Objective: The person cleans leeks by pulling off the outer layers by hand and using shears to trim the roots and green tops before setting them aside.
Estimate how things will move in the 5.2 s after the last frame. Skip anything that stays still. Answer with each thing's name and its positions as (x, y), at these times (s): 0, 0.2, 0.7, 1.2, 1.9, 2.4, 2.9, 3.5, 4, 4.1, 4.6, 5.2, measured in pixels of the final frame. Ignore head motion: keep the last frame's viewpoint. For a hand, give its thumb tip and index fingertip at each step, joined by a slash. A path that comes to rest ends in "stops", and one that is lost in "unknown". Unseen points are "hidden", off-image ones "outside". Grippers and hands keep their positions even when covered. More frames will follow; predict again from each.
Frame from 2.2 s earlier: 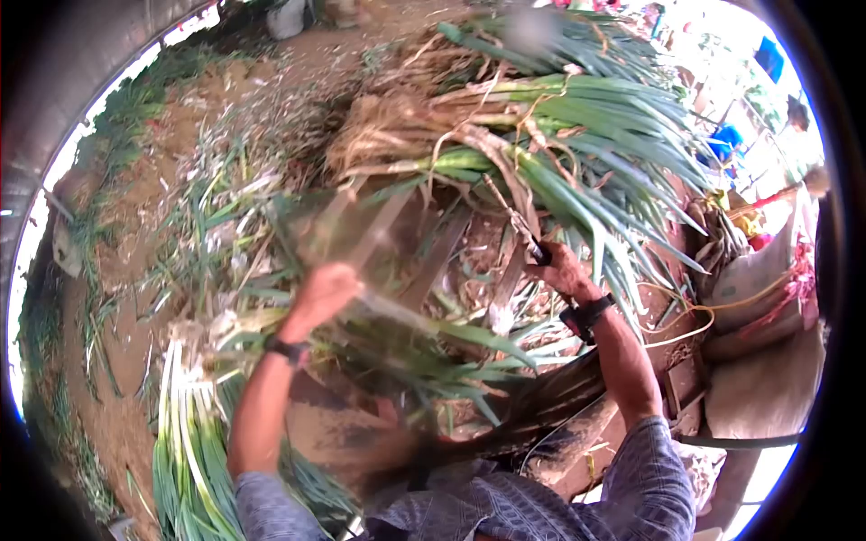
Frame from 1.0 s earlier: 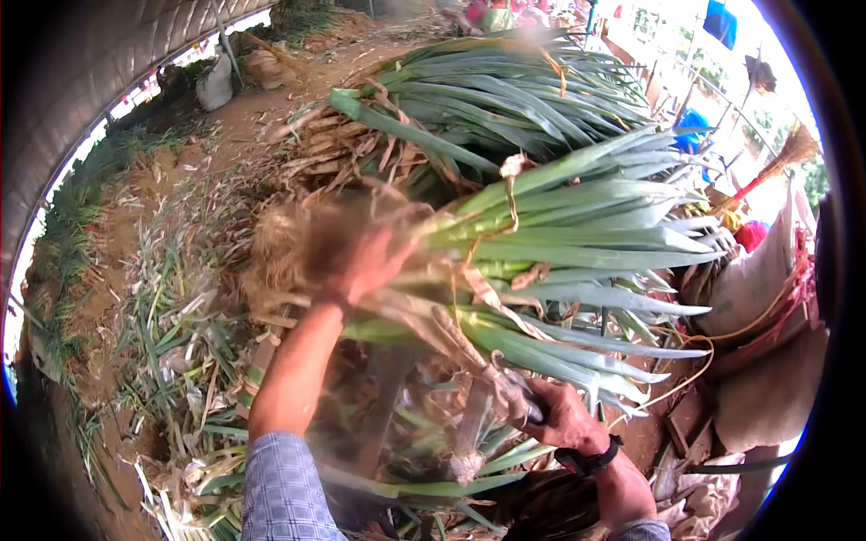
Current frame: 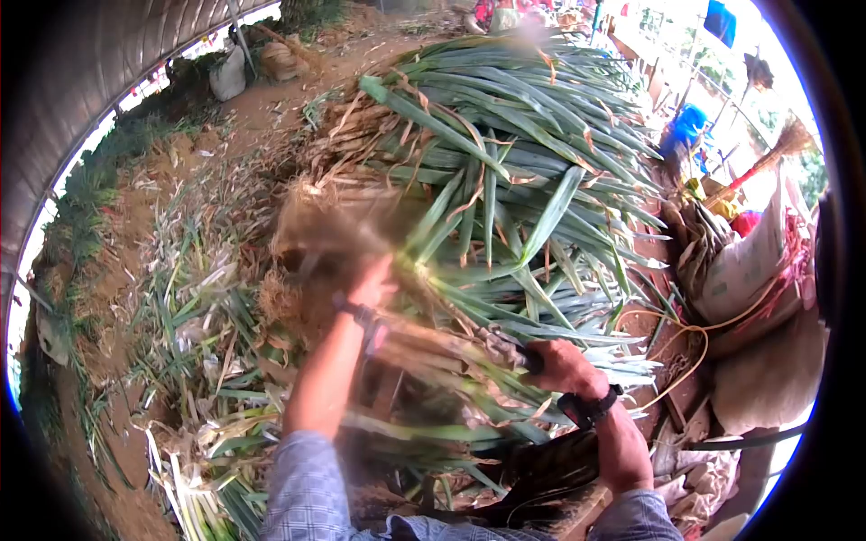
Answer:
dark-handled trimming tool: (495, 346) (495, 345) (509, 357) (509, 353) (454, 405) (419, 390) (458, 414) (454, 407) (453, 417) (451, 406) (428, 371) (413, 365)
thick leek with long green leaves: (409, 268) (415, 266) (337, 259) (272, 373) (390, 369) (379, 364) (389, 374) (380, 376) (379, 372) (381, 373) (413, 384) (404, 381)
left hand: (389, 256)/(387, 257) (394, 241)/(397, 242) (270, 229)/(275, 231) (219, 339)/(229, 329) (357, 344)/(365, 343) (354, 350)/(361, 350) (364, 359)/(371, 367) (359, 352)/(372, 353) (358, 354)/(364, 348) (361, 354)/(369, 352) (393, 369)/(397, 370) (387, 364)/(392, 361)
right hand: (525, 377)/(530, 360) (524, 376)/(527, 357) (535, 390)/(541, 373) (532, 408)/(536, 386) (486, 419)/(475, 406) (441, 413)/(429, 384) (499, 428)/(490, 407) (488, 426)/(485, 406) (489, 431)/(489, 413) (487, 424)/(489, 404) (448, 402)/(451, 380) (423, 395)/(420, 362)

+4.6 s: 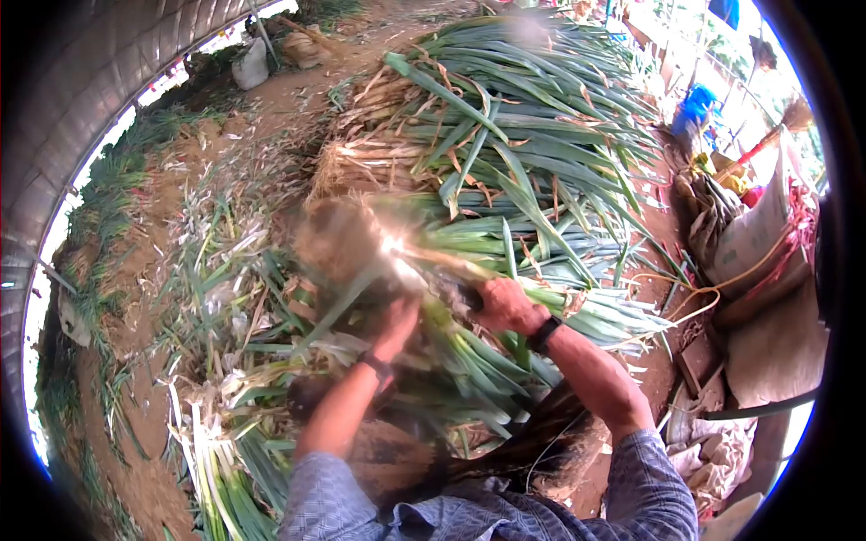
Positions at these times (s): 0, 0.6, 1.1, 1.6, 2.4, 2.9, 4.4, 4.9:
dark-handled trimming tool: (449, 284) (436, 272) (468, 305) (471, 318) (461, 283) (466, 295) (438, 317) (448, 345)
thick leek with long green leaves: (436, 314) (427, 308) (405, 301) (404, 299) (456, 334) (453, 335) (453, 346) (442, 340)
left hand: (418, 295)/(421, 300) (413, 289)/(417, 289) (382, 272)/(385, 278) (360, 267)/(364, 271) (431, 311)/(435, 318) (423, 296)/(403, 278) (368, 267)/(365, 258) (193, 245)/(178, 245)
right hand: (467, 312)/(470, 294) (444, 298)/(443, 273) (491, 329)/(489, 308) (505, 338)/(497, 317) (477, 312)/(482, 290) (489, 325)/(493, 308) (451, 354)/(441, 329) (459, 372)/(458, 356)

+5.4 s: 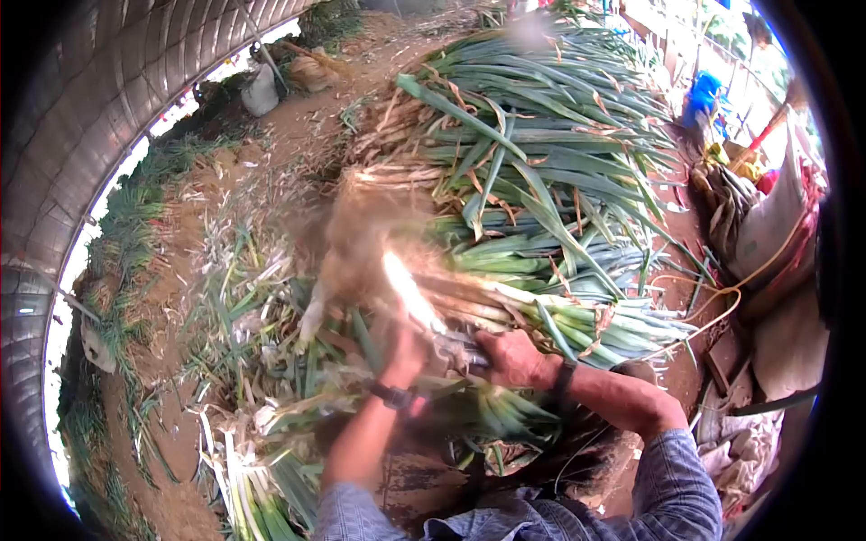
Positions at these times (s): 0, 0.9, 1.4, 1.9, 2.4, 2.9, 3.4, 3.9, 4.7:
dark-handled trimming tool: (453, 346) (482, 321) (475, 350) (470, 345) (473, 333) (470, 325) (475, 323) (474, 324) (483, 321)
thick leek with long green leaves: (453, 349) (425, 341) (393, 324) (397, 327) (407, 316) (416, 318) (420, 333) (426, 333) (447, 344)
left hand: (394, 298)/(418, 300) (404, 295)/(408, 304) (354, 279)/(365, 283) (339, 274)/(357, 277) (375, 274)/(388, 271) (379, 274)/(385, 273) (383, 271)/(389, 276) (378, 266)/(393, 268) (405, 267)/(409, 269)
right hand: (469, 371)/(476, 341) (500, 345)/(505, 318) (513, 361)/(512, 341) (501, 356)/(504, 338) (502, 353)/(507, 333) (494, 348)/(500, 329) (495, 347)/(506, 330) (491, 347)/(503, 328) (500, 344)/(508, 327)

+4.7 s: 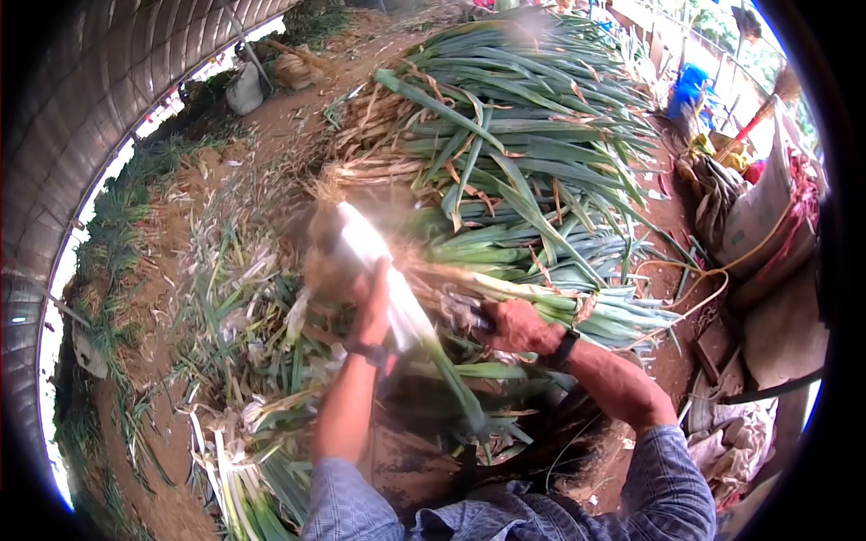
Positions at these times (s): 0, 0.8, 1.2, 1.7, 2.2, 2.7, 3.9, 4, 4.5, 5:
dark-handled trimming tool: (460, 311) (450, 299) (456, 318) (463, 326) (468, 315) (468, 314) (455, 298) (464, 316) (441, 282) (476, 322)
thick leek with long green leaves: (426, 335) (439, 330) (420, 324) (413, 328) (407, 339) (428, 337) (474, 331) (480, 346) (456, 329) (388, 301)
left hand: (382, 259)/(386, 261) (417, 270)/(418, 270) (372, 256)/(384, 258) (376, 254)/(384, 259) (372, 250)/(387, 250) (394, 252)/(394, 255) (338, 254)/(346, 263) (250, 253)/(262, 262) (460, 351)/(461, 322) (368, 282)/(380, 283)
right hand: (478, 333)/(486, 316) (458, 327)/(459, 311) (474, 342)/(482, 323) (491, 344)/(491, 325) (486, 331)/(482, 308) (486, 333)/(493, 312) (470, 342)/(452, 279) (478, 351)/(460, 290) (446, 330)/(439, 295) (492, 343)/(485, 315)

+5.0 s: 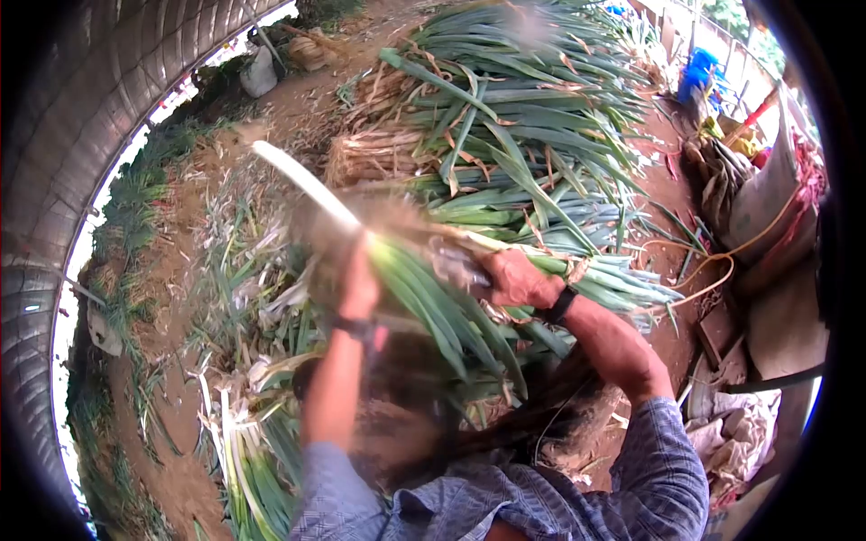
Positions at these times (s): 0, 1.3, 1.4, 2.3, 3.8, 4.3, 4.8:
dark-handled trimming tool: (457, 268) (507, 293) (509, 288) (510, 291) (477, 277) (429, 263) (416, 261)
thick leek with long green leaves: (376, 246) (236, 452) stops
slender leek with green leaves: hidden hidden hidden hidden (460, 283) (443, 277) (440, 279)
left hand: (360, 231)/(372, 234) (488, 324)/(490, 323) (488, 338)/(491, 336) (516, 433)/(514, 420) (431, 307)/(432, 309) (441, 272)/(443, 274) (444, 269)/(435, 264)
right hand: (472, 288)/(466, 262) (539, 311)/(547, 299) (538, 307)/(548, 293) (534, 312)/(537, 293) (509, 290)/(507, 275) (450, 279)/(457, 265) (437, 276)/(430, 255)

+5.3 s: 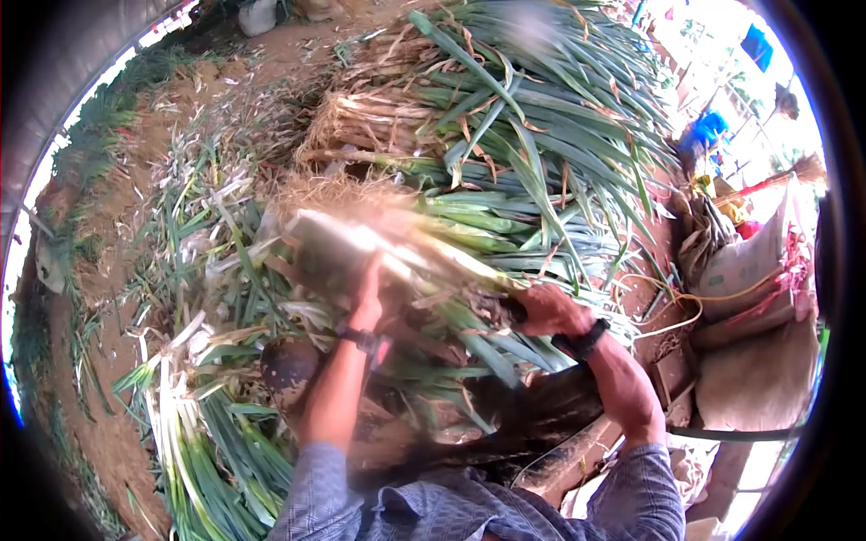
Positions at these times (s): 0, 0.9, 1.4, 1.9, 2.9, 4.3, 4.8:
dark-handled trimming tool: (484, 303) (451, 323) (433, 308) (464, 325) (415, 284) (403, 313) (415, 315)
slender leek with green leaves: (422, 284) (391, 293) (384, 295) (384, 299) (396, 308) (281, 272) (312, 269)
left hand: (377, 250)/(378, 250) (338, 274)/(352, 270) (347, 268)/(353, 267) (343, 276)/(340, 272) (378, 295)/(382, 289) (218, 228)/(221, 231) (259, 216)/(260, 218)
right hand: (512, 323)/(510, 303) (491, 334)/(490, 316) (454, 324)/(446, 299) (485, 333)/(478, 317) (436, 307)/(441, 284) (443, 326)/(433, 301) (457, 326)/(443, 306)

